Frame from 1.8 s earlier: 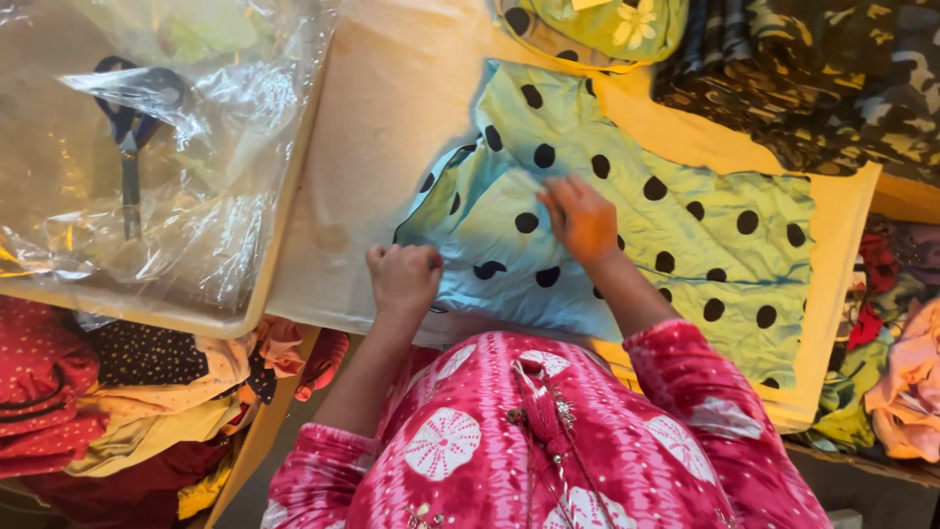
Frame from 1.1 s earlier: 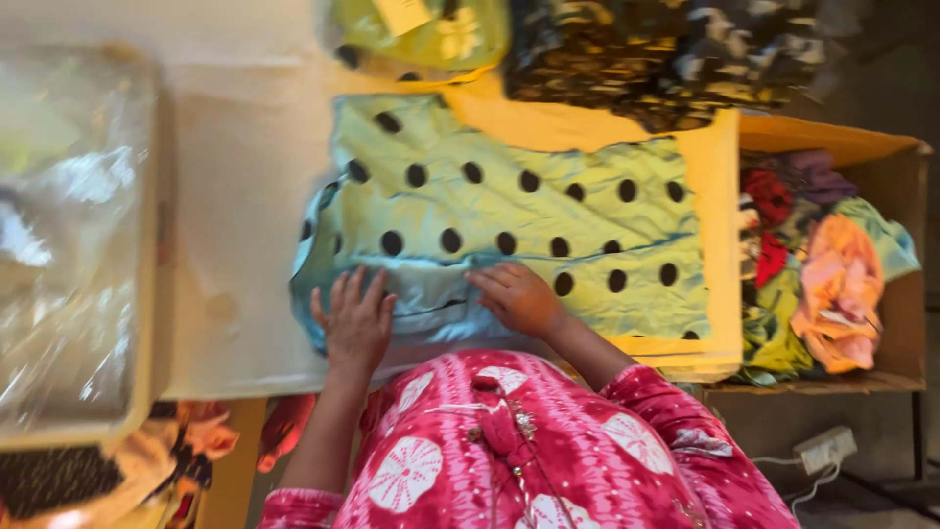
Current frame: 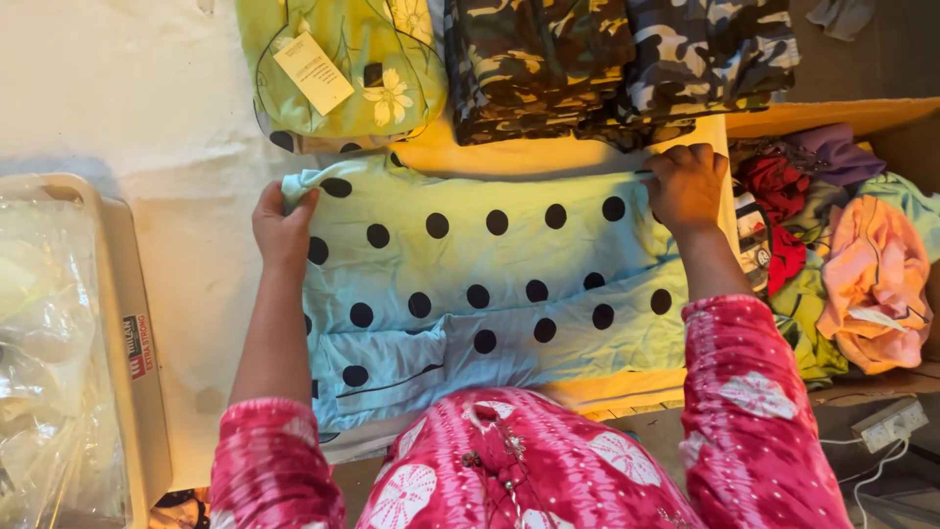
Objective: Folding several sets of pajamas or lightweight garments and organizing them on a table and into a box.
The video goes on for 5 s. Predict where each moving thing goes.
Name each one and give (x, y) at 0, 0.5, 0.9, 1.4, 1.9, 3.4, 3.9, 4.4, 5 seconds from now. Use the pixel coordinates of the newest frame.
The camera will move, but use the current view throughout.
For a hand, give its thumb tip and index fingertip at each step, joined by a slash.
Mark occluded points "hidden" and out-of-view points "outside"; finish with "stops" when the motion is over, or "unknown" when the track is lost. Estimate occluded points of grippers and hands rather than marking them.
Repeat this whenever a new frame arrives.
light blue polka-dot pajama top: (477, 279) (464, 319) (469, 325) (500, 328) (482, 327) (469, 330) (461, 333) (452, 338) (475, 333)
left hand: (313, 192)/(303, 185) (290, 395)/(300, 390) (297, 413)/(310, 408) (316, 364)/(326, 352) (293, 307)/(305, 293) (334, 315)/(293, 295) (354, 372)/(305, 336) (324, 336)/(303, 314) (314, 286)/(277, 284)
right hand: (647, 181)/(649, 168) (677, 314)/(673, 304) (686, 333)/(671, 326) (640, 278)/(655, 249) (643, 276)/(640, 254) (441, 308)/(440, 295) (437, 340)/(439, 323) (426, 367)/(425, 354) (478, 332)/(478, 292)

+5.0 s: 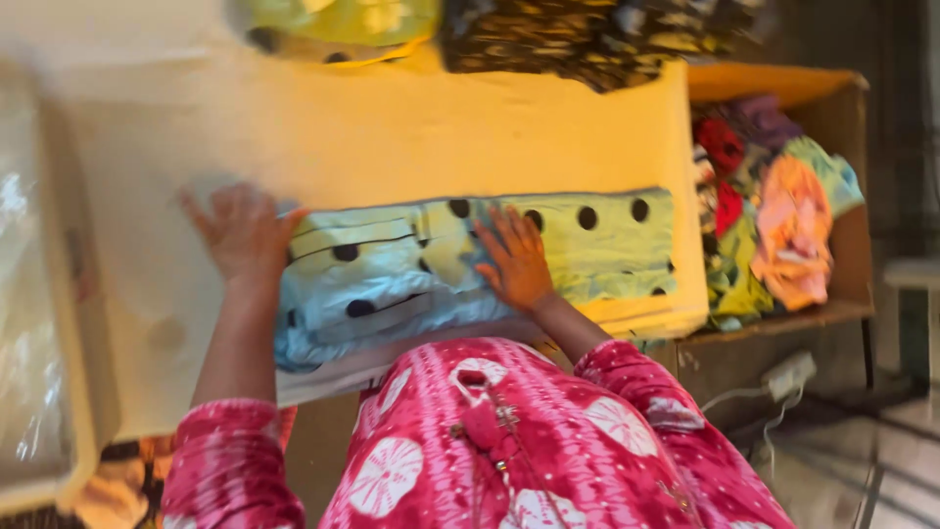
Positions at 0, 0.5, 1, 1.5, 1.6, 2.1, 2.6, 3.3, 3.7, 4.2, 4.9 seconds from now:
light blue polka-dot pajama top: (470, 267) (458, 260) (453, 262) (454, 267) (434, 277) (397, 282) (406, 281) (401, 280) (407, 276) (409, 285) (445, 271)
left hand: (298, 215)/(256, 209) (399, 282)/(364, 228) (499, 286)/(495, 269) (483, 270)/(487, 267) (475, 255)/(486, 252) (463, 263)/(461, 249) (436, 273)/(422, 243) (456, 301)/(450, 301) (453, 284)/(451, 284) (481, 303)/(476, 264) (510, 321)/(487, 267)
right hand: (475, 266)/(477, 224) (623, 252)/(678, 244) (626, 238)/(668, 232) (631, 236)/(653, 222) (602, 242)/(617, 227) (540, 278)/(546, 251) (514, 293)/(518, 261) (488, 278)/(484, 270) (498, 273)/(496, 263) (506, 286)/(509, 262) (581, 234)/(577, 217)

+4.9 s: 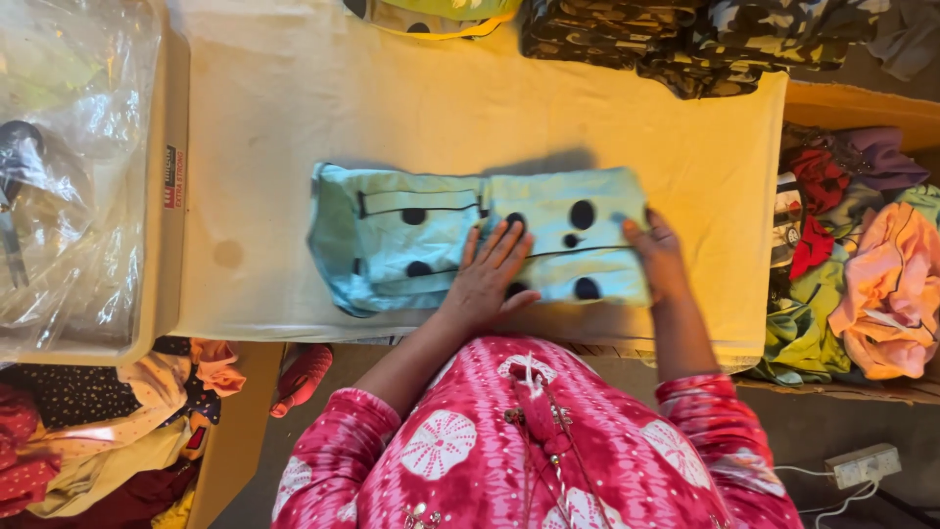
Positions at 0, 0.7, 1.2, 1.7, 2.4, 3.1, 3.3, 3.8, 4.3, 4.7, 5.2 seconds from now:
light blue polka-dot pajama top: (482, 235) (478, 220) (479, 217) (484, 224) (511, 231) (471, 195) (475, 200) (473, 211) (485, 193) (491, 179) (499, 184)
left hand: (536, 294)/(524, 236) (435, 228)/(443, 212) (436, 250)/(433, 208) (501, 244)/(481, 187) (501, 249)/(511, 211) (434, 237)/(402, 203) (422, 253)/(402, 216) (434, 238)/(427, 196) (445, 260)/(417, 217) (445, 248)/(432, 250) (418, 211)/(408, 196)
right hand: (628, 223)/(628, 207) (512, 242)/(513, 200) (498, 246)/(498, 201) (548, 249)/(570, 226) (567, 242)/(562, 208) (533, 218)/(525, 209) (534, 232)/(531, 220) (483, 238)/(489, 189) (523, 208)/(546, 167) (536, 196)/(569, 155) (538, 170)/(563, 158)

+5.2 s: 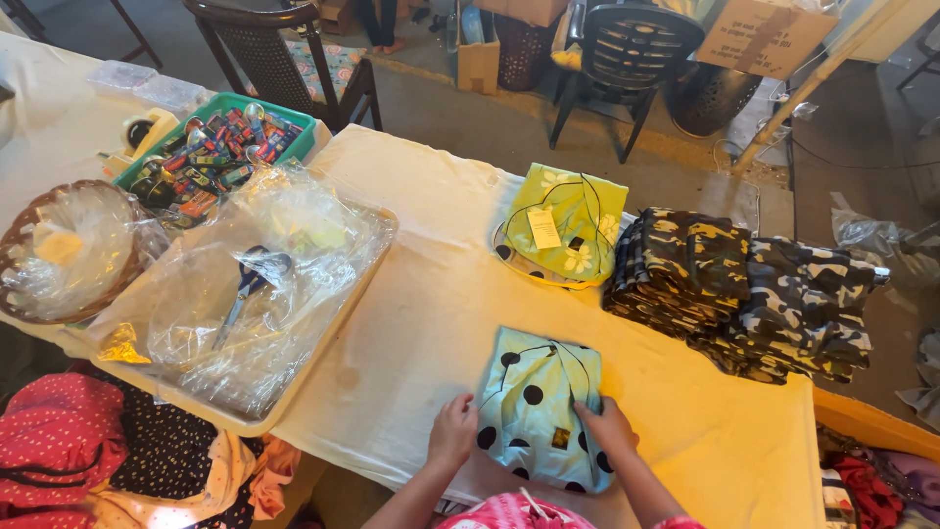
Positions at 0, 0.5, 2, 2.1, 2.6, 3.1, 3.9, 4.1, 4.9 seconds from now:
light blue polka-dot pajama top: (543, 408) (545, 410) (539, 192) (536, 193) (523, 184) (522, 190) (547, 209) stops
left hand: (474, 408)/(468, 396) (501, 423)/(481, 395) (502, 241)/(495, 217) (500, 242)/(493, 217) (467, 335)/(457, 303) (439, 372)/(439, 356) (455, 460)/(453, 433) (466, 472)/(461, 439) (451, 515)/(442, 484)
right hand: (578, 405)/(598, 404) (574, 401)/(573, 402) (580, 242)/(592, 229) (581, 243)/(595, 228) (534, 189)/(548, 166) (533, 200)/(551, 167) outside/(712, 523) outside outside

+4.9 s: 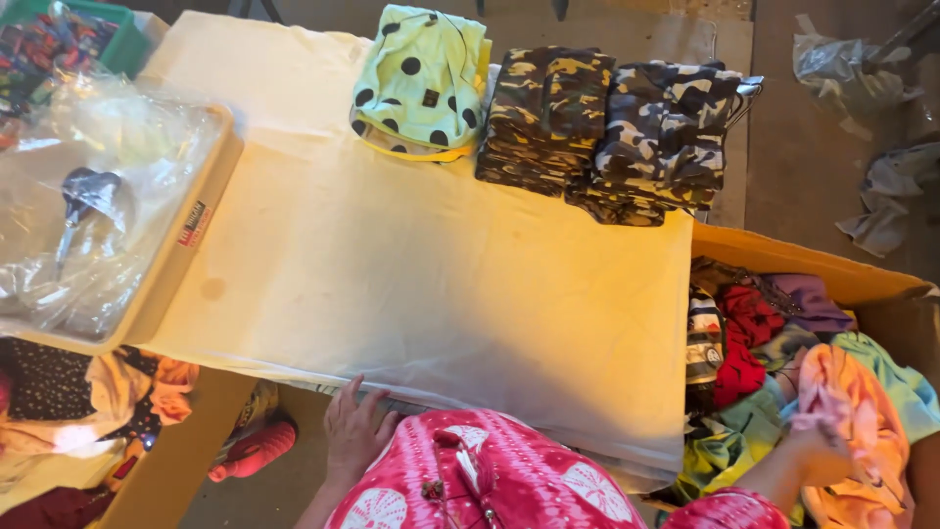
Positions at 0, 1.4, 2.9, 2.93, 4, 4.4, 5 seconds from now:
peach-pink pajama top: (852, 433) (527, 283) (401, 266) (399, 265) (363, 282) (372, 266) (448, 161)
left hand: (395, 416)/(383, 391) (353, 386)/(351, 367) (400, 333)/(391, 289) (393, 332)/(388, 290) (276, 277)/(257, 240) (174, 232)/(181, 194) (244, 41)/(266, 26)
right hand: (768, 394)/(779, 373) (491, 325)/(502, 304) (403, 327)/(395, 311) (407, 325)/(398, 307) (455, 296)/(437, 262) (545, 298)/(538, 279) (729, 173)/(714, 147)

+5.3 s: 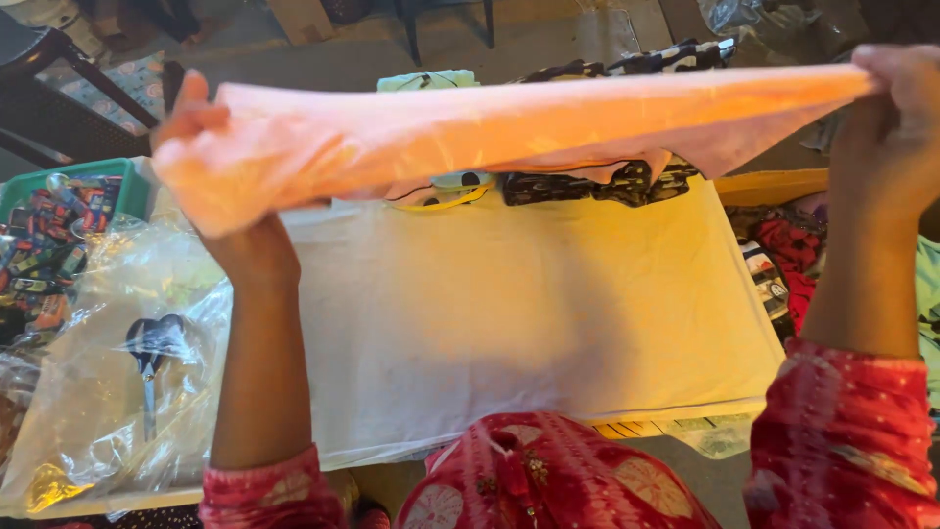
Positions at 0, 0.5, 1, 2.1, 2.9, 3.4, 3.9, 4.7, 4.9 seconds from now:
peach-pink pajama top: (485, 132) (485, 257) (499, 314) (497, 297) (482, 301) (487, 305) (487, 317) stops
left hand: (235, 160)/(211, 114) (366, 364)/(363, 357) (398, 468)/(396, 443) (352, 413)/(334, 404) (329, 386)/(327, 377) (342, 440)/(336, 427) (349, 457)/(355, 438) (428, 432)/(410, 400) (428, 432)/(409, 402)
right hand: (868, 103)/(857, 83) (705, 303)/(693, 298) (701, 393)/(693, 387) (641, 353)/(637, 336) (653, 346)/(645, 334) (659, 356)/(645, 348) (673, 380)/(656, 368) (642, 287)/(652, 285) (629, 306)/(630, 303)

